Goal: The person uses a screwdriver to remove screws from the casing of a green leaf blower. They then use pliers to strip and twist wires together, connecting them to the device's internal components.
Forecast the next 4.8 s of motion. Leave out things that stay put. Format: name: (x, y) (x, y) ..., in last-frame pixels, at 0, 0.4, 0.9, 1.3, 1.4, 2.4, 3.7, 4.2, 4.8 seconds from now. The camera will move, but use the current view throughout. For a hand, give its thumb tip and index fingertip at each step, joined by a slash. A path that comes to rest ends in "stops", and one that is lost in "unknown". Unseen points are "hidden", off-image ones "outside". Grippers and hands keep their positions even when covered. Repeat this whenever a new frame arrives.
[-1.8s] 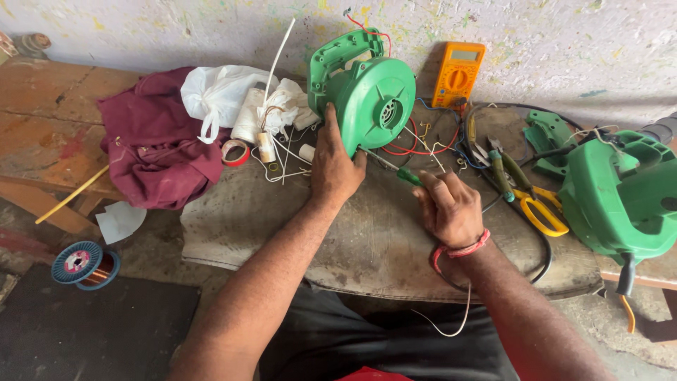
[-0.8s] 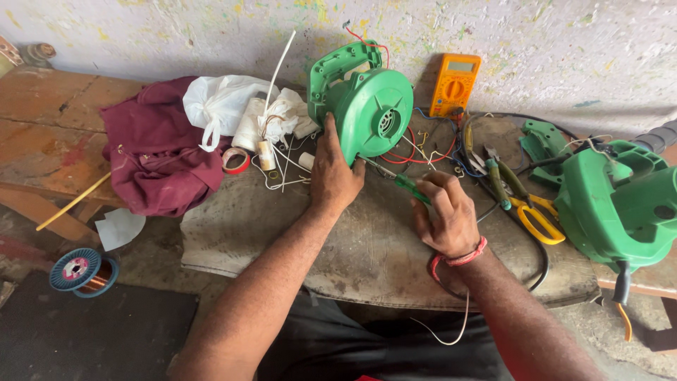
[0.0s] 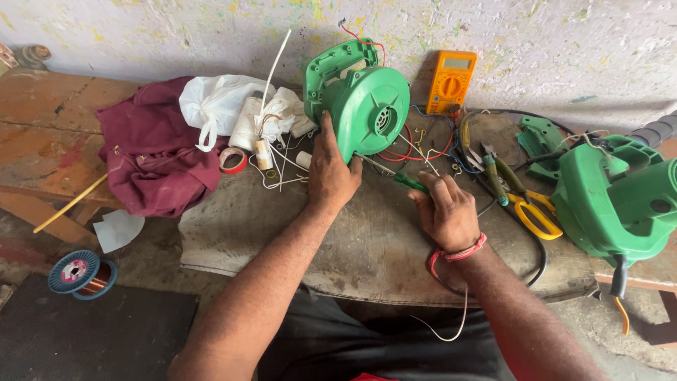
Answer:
green-handled screwdriver: (403, 180) (403, 180) (398, 184) (403, 180) (399, 180) (392, 175) (446, 182) (443, 173) (440, 174)
right hand: (413, 192)/(420, 174) (413, 194)/(421, 176) (409, 204)/(408, 184) (405, 187)/(415, 173) (410, 192)/(410, 177) (402, 193)/(401, 179) (449, 192)/(456, 179) (449, 182)/(456, 172) (443, 185)/(449, 174)

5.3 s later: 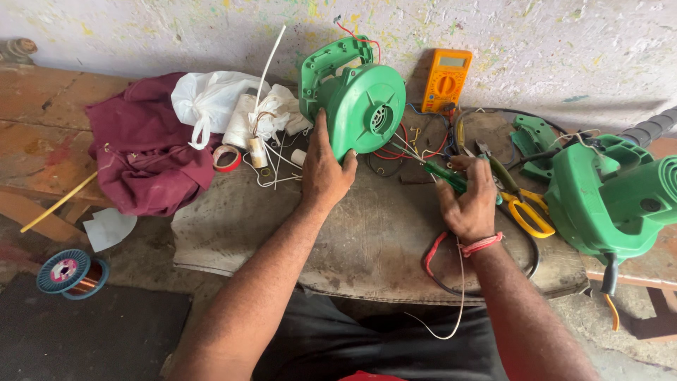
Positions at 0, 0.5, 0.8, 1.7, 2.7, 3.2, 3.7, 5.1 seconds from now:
right hand: (445, 182)/(455, 165) (446, 173)/(450, 164) (442, 178)/(447, 165) (436, 185)/(442, 172) (433, 164)/(445, 176) (426, 172)/(442, 169) (426, 173)/(440, 166) (423, 170)/(440, 175)

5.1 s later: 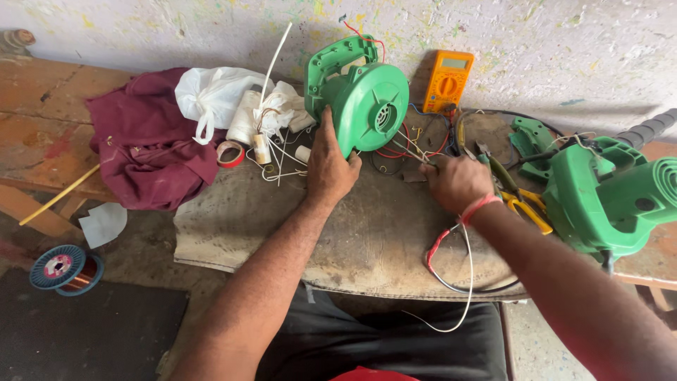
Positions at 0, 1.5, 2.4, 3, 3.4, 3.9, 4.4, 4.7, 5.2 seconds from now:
green-handled screwdriver: (429, 165) (427, 163) (428, 158) (430, 158) (428, 160) (429, 158) (425, 158) (423, 160) (456, 100)
right hand: (426, 167)/(442, 172) (428, 159)/(440, 180) (429, 167)/(439, 164) (432, 165)/(444, 156) (426, 153)/(435, 176) (426, 166)/(442, 164) (422, 155)/(435, 162) (421, 160)/(432, 175) (465, 113)/(479, 111)

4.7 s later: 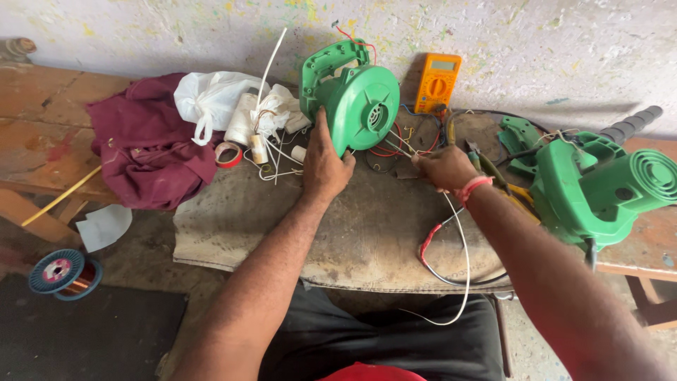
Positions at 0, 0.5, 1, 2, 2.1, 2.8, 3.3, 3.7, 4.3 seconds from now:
green-handled screwdriver: (417, 160) (445, 100) (446, 106) stops
left hand: (349, 154)/(318, 107) (348, 151)/(317, 104) (349, 152)/(320, 105) (349, 153)/(320, 105) (349, 152)/(320, 105) (349, 151)/(320, 104) (349, 149)/(323, 101) (390, 71)/(380, 50) (384, 86)/(380, 70)
right hand: (414, 160)/(425, 175) (454, 113)/(468, 110) (461, 113)/(471, 111) (456, 113)/(467, 112) (456, 114)/(467, 112) (460, 109)/(466, 111) (462, 109)/(472, 108) (452, 123)/(467, 113) (463, 114)/(467, 110)

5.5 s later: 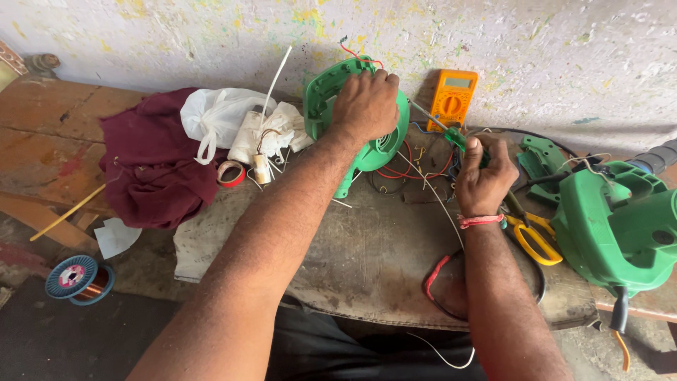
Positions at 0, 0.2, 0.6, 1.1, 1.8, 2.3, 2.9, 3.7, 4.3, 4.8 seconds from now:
right hand: (472, 139)/(477, 139) (467, 145)/(476, 141) (465, 146)/(472, 142) (472, 129)/(477, 127) (464, 144)/(473, 132) (467, 128)/(471, 135) (460, 114)/(469, 121) (448, 126)/(469, 125) (444, 130)/(471, 131) (443, 142)/(465, 145)

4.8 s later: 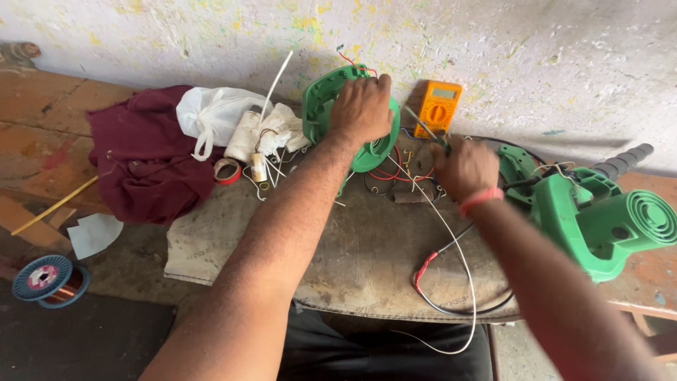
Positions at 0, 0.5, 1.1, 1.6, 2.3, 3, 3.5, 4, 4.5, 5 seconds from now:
green-handled screwdriver: (442, 143) (431, 187) (469, 204) (505, 199) (476, 203) (531, 221) (606, 231) (604, 210) (584, 167) (521, 120)
green blower with ribbed motor cover: (594, 222) (594, 222) (594, 222) (594, 222) (594, 222) (596, 221) (671, 227) (661, 231) stops
black power cord with red end: (504, 303) (504, 303) (504, 303) (504, 303) (533, 273) (530, 270) (525, 270) (527, 272) (510, 271) (506, 262)
left hand: (388, 110)/(383, 88) (356, 89)/(337, 63) (358, 121)/(354, 115) (445, 184)/(460, 172) (445, 248)/(437, 238) (450, 247)/(437, 240) (449, 246)/(436, 240) (449, 246)/(436, 241) (444, 245)/(434, 239) (441, 224)/(433, 223)
right hand: (432, 146)/(451, 150) (427, 193)/(442, 202) (453, 194)/(460, 203) (491, 184)/(484, 195) (462, 197)/(468, 196) (526, 232)/(562, 221) (601, 238)/(641, 235) (595, 199)/(602, 208) (554, 157)/(552, 162) (499, 124)/(503, 118)

